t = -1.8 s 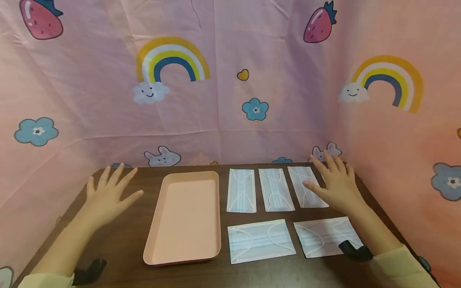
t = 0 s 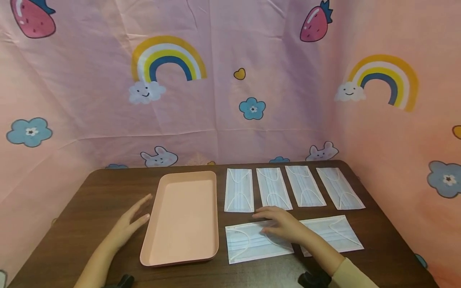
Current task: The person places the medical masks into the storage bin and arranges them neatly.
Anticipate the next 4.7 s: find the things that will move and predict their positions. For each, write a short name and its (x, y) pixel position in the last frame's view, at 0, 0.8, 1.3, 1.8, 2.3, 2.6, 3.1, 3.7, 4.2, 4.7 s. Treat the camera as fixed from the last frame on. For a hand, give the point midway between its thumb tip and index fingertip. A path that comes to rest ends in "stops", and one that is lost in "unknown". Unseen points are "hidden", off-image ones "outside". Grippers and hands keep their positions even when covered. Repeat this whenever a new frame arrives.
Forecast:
light blue medical mask: (258, 241) (256, 238) (256, 238) (254, 233) (255, 218) (253, 210) (242, 196) (226, 191) (213, 194) (201, 200)
right hand: (250, 224) (248, 229) (248, 230) (248, 223) (251, 213) (251, 206) (240, 194) (223, 189) (211, 189) (198, 194)

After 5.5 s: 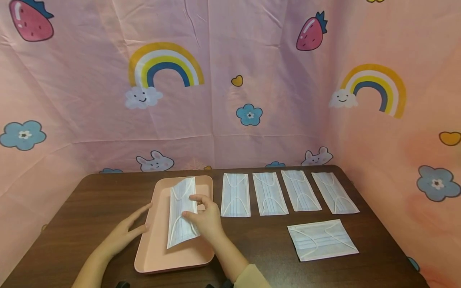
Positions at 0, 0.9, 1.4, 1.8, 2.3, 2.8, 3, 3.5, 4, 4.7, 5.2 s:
light blue medical mask: (184, 212) (182, 219) (181, 222) (178, 222) stops
right hand: (178, 206) (178, 212) (178, 215) (177, 219) (177, 221) (177, 223) (177, 223) (175, 222) (171, 216) (187, 203) (209, 189)

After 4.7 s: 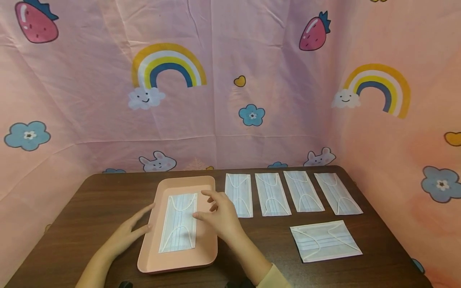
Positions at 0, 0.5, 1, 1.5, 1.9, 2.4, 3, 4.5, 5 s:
right hand: (190, 203) (211, 190) (230, 185) (238, 188) (239, 188) (239, 190) stops

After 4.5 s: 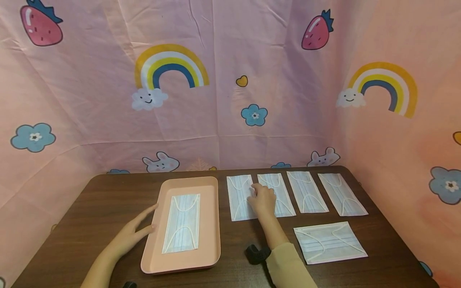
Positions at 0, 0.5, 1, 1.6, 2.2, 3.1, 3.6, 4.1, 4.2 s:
light blue medical mask: (241, 197) (240, 197) (239, 199) (237, 202) (237, 198) (236, 189) (231, 186) (218, 189) (215, 190)
right hand: (243, 192) (242, 193) (240, 191) (239, 192) (235, 190) (231, 184) (226, 182) (214, 185) (211, 186)

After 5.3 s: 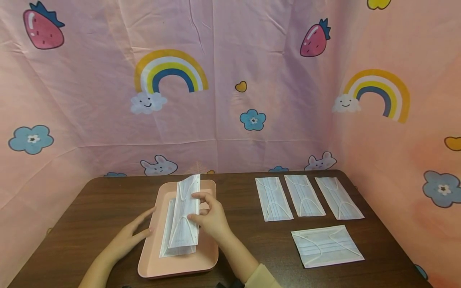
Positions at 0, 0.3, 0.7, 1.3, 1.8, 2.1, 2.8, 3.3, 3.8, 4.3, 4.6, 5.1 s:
light blue medical mask: (186, 212) (181, 215) (177, 219) (177, 224) (176, 227) stops
right hand: (182, 207) (178, 210) (173, 212) (174, 216) (177, 220) (178, 221) (179, 224) (178, 221) (176, 218) (187, 211) (200, 211) (225, 219)

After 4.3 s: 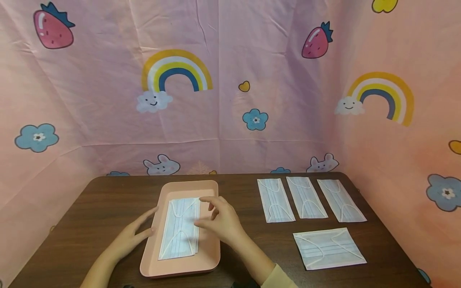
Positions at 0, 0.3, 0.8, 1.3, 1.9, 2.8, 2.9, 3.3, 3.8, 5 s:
light blue medical mask: (329, 249) (329, 249) (329, 249) (329, 249) (329, 249) (330, 248) (330, 248) (329, 248) (328, 247) (319, 241)
right hand: (190, 211) (202, 211) (227, 219) (253, 228) (291, 228) (309, 231) (310, 231) (309, 232) (308, 236) (307, 229)

